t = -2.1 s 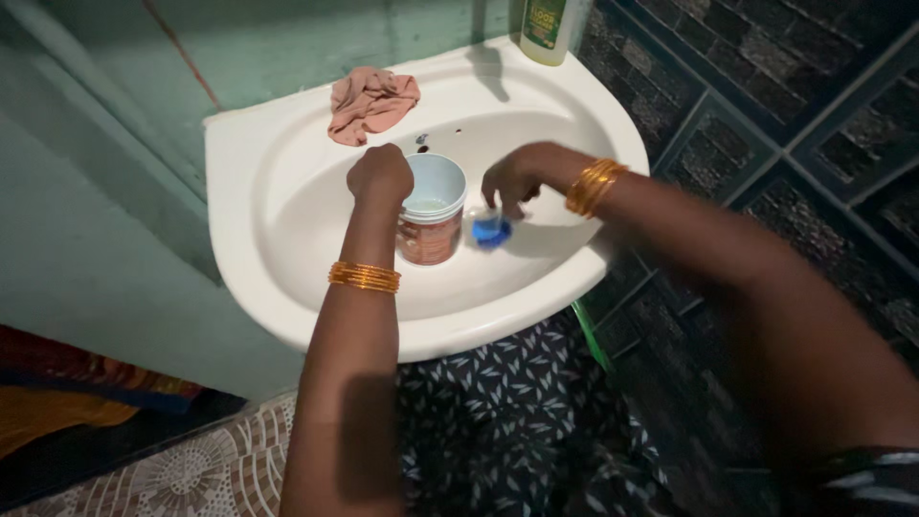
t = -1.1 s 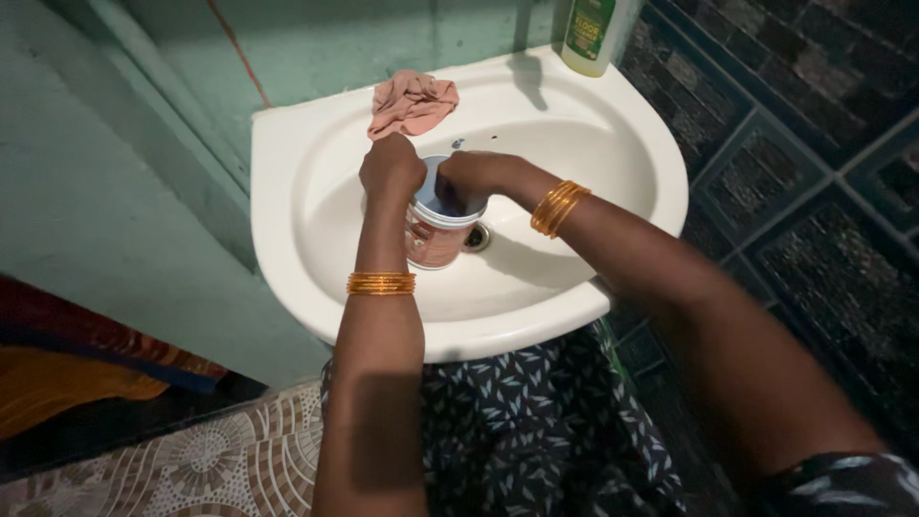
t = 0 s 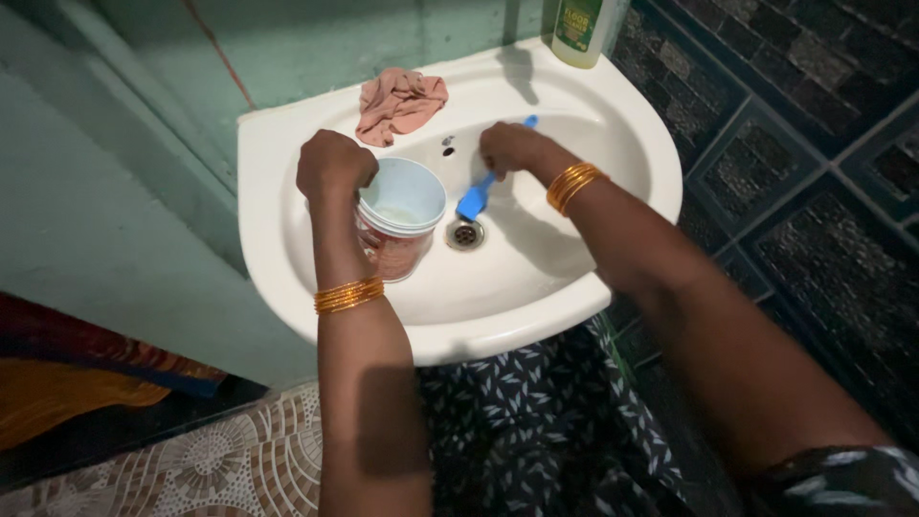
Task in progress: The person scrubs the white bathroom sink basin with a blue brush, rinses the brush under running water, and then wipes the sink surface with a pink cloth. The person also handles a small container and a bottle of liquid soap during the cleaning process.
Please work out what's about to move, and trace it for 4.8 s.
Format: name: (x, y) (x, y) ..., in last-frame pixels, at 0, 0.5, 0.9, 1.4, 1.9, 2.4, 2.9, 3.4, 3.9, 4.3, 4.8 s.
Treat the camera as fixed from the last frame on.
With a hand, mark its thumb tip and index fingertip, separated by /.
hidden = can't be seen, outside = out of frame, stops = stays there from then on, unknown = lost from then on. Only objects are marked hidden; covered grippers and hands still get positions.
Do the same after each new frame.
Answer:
blue scrub brush: (487, 182) (464, 205) (497, 199) (502, 191) (461, 228) (453, 229) (509, 218) (506, 236) (449, 265) (518, 209) (513, 254)
small plastic tub with red label: (398, 220) (404, 219) (395, 222) (383, 216) (384, 216) (383, 205) (381, 203) (377, 204) (381, 203) (387, 182) (389, 200)
left hand: (363, 173)/(354, 165) (367, 164)/(357, 156) (385, 149)/(360, 148) (352, 161)/(343, 155) (345, 163)/(340, 159) (345, 148)/(353, 149) (340, 155)/(344, 155) (333, 149)/(342, 151) (340, 156)/(346, 153) (345, 150)/(342, 148) (354, 167)/(351, 166)
right hand: (504, 180)/(497, 172) (477, 201)/(479, 209) (516, 193)/(519, 196) (519, 192)/(529, 188) (480, 219)/(479, 225) (467, 227)/(471, 233) (522, 214)/(528, 215) (519, 235)/(526, 230) (463, 267)/(472, 264) (536, 205)/(542, 203) (514, 249)/(529, 257)

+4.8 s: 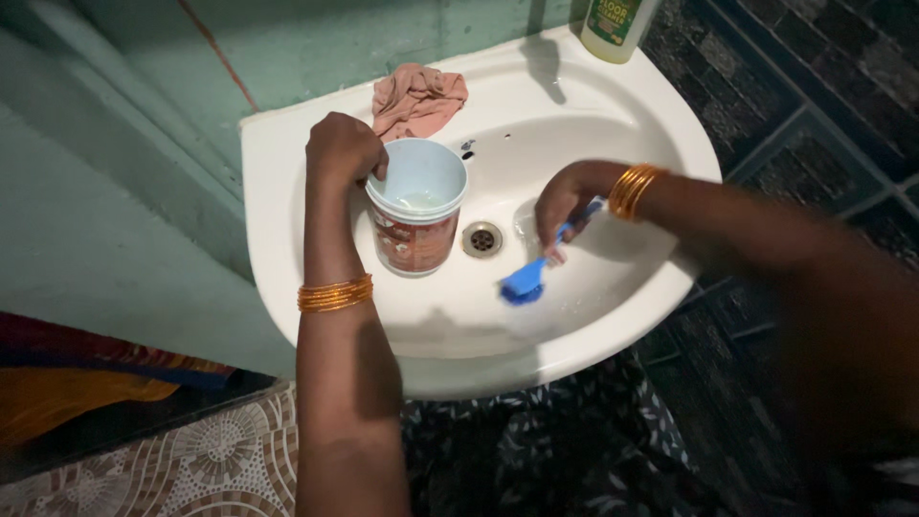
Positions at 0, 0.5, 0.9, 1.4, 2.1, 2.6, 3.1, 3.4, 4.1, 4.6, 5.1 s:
blue scrub brush: (543, 261) (522, 291) (512, 298) (479, 294) (464, 209) (505, 162) (542, 154) (503, 213) (394, 270) (393, 265) (503, 304)
small plastic tub with red label: (416, 207) (415, 209) (410, 213) (430, 221) (448, 224) (461, 211) (513, 210) stops
left hand: (379, 168)/(375, 168) (375, 173)/(370, 169) (374, 175)/(369, 171) (396, 188)/(395, 180) (432, 184)/(428, 176) (424, 171)/(425, 173) (478, 186)/(463, 184) (453, 176)/(444, 189) (422, 162)/(420, 166) (420, 160)/(416, 165) (419, 158)/(413, 162)
right hand: (544, 257)/(559, 265) (524, 289)/(543, 300) (514, 293)/(531, 303) (490, 288)/(507, 292) (477, 203)/(471, 200) (530, 153)/(513, 150) (565, 143)/(549, 143) (526, 197)/(511, 198) (402, 270)/(404, 271) (401, 268)/(399, 271) (502, 311)/(507, 312)

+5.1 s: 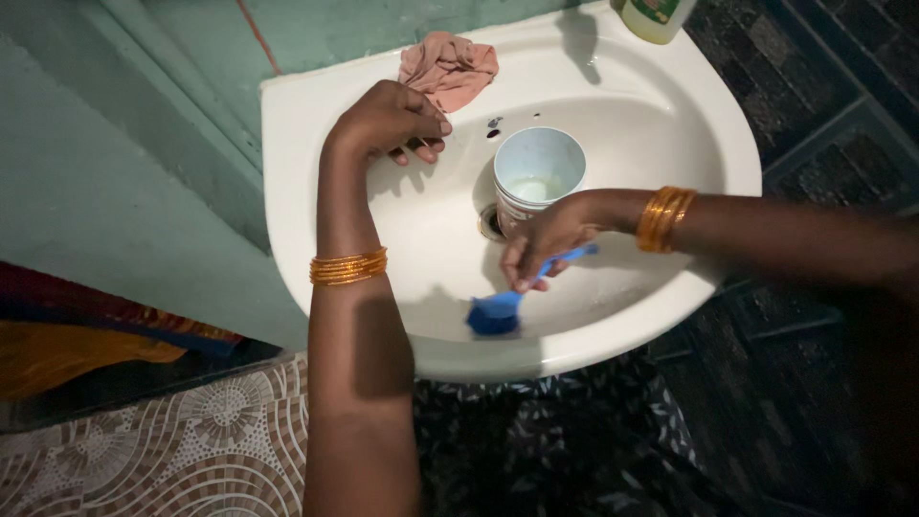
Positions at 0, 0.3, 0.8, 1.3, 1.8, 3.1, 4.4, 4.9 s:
blue scrub brush: (524, 286) (479, 289) (544, 285) (490, 293) (565, 280) (640, 258) (698, 203) (676, 247)
left hand: (444, 128)/(437, 132) (447, 134)/(438, 139) (452, 145)/(445, 151) (465, 155)/(459, 159) (530, 171)/(523, 156) (552, 215)/(567, 197) (534, 215)/(554, 201) (532, 219)/(553, 202)
right hand: (522, 293)/(527, 294) (481, 292)/(478, 293) (544, 291)/(552, 288) (491, 299)/(499, 296) (566, 284)/(575, 282) (640, 262)/(651, 249) (698, 206)/(718, 189) (682, 248)/(701, 225)

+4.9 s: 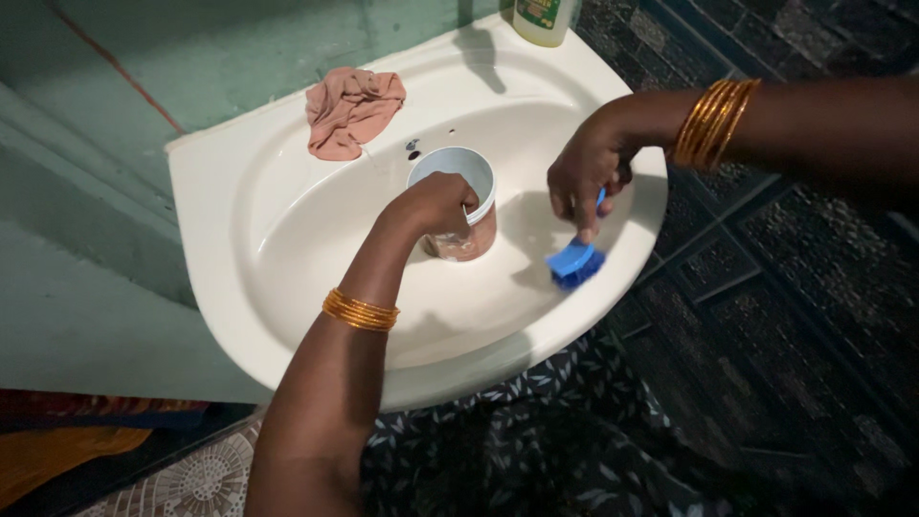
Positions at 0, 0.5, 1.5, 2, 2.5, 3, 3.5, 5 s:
blue scrub brush: (586, 237) (615, 97) (559, 137) (531, 140) (491, 271) (534, 237) (477, 285) (497, 156)
small plastic tub with red label: (457, 204) (452, 203) (423, 217) (412, 203) (415, 200) (419, 220) stops
left hand: (456, 233)/(474, 213) (449, 230)/(465, 204) (418, 219)/(425, 207) (412, 213)/(418, 199) (419, 206)/(427, 198) (412, 228)/(423, 211) (448, 239)/(431, 220) (379, 171)/(385, 170)
right hand: (591, 237)/(604, 213) (603, 152)/(594, 134) (546, 165)/(546, 158) (516, 170)/(515, 164) (496, 278)/(507, 266) (534, 244)/(546, 232) (483, 291)/(495, 276) (472, 181)/(464, 183)

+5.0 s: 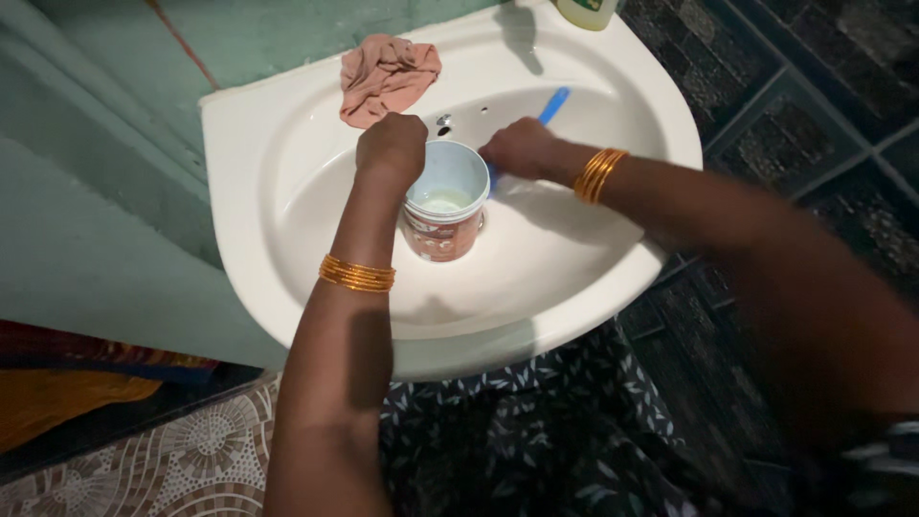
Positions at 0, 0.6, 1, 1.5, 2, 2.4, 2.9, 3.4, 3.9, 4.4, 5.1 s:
blue scrub brush: (526, 139) (552, 110) (531, 108) (569, 81) (487, 95) (481, 63) (505, 27) (478, 150) (442, 170) (539, 52) (707, 70)
small plastic tub with red label: (442, 203) (446, 202) (447, 203) (467, 197) (474, 193) (468, 189) (470, 184) (450, 194) (426, 209) (447, 215) (600, 305)
left hand: (405, 145)/(411, 144) (403, 154)/(406, 149) (403, 159)/(407, 152) (416, 166)/(421, 161) (440, 148)/(439, 138) (449, 130)/(436, 109) (441, 159)/(436, 136) (409, 174)/(397, 178) (380, 172)/(381, 177) (410, 146)/(414, 146) outside
right hand: (498, 163)/(490, 164) (536, 133)/(525, 137) (509, 133)/(498, 138) (541, 111)/(543, 92) (495, 111)/(493, 92) (484, 77)/(487, 52) (490, 22)/(483, 9) (495, 156)/(476, 139) (460, 178)/(440, 165) (547, 58)/(528, 47) (693, 23)/(660, 28)

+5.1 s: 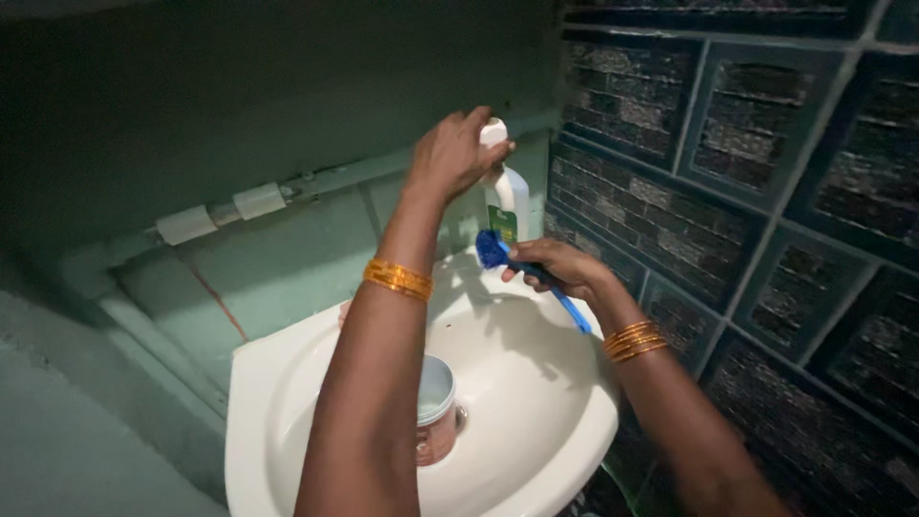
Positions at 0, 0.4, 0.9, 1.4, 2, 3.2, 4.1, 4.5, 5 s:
blue scrub brush: (531, 271) (541, 244) (545, 253) (543, 264) (529, 254) (554, 227) (549, 268) (523, 273) (491, 279)
white tap handle: (492, 134) (509, 111) hidden hidden hidden hidden (498, 106) (503, 115) (501, 107)
left hand: (512, 143)/(489, 107) (521, 109)/(504, 88) (494, 95)/(490, 98) (505, 92)/(500, 98) (504, 92)/(476, 104) (515, 99)/(483, 98) (523, 118)/(497, 95) (524, 128)/(504, 98) (514, 125)/(504, 90)
right hand: (510, 251)/(501, 254) (513, 213)/(509, 214) (505, 215)/(501, 216) (501, 247)/(513, 246) (525, 252)/(534, 264) (548, 234)/(520, 227) (528, 265)/(528, 265) (507, 279)/(510, 273) (501, 281)/(500, 283)

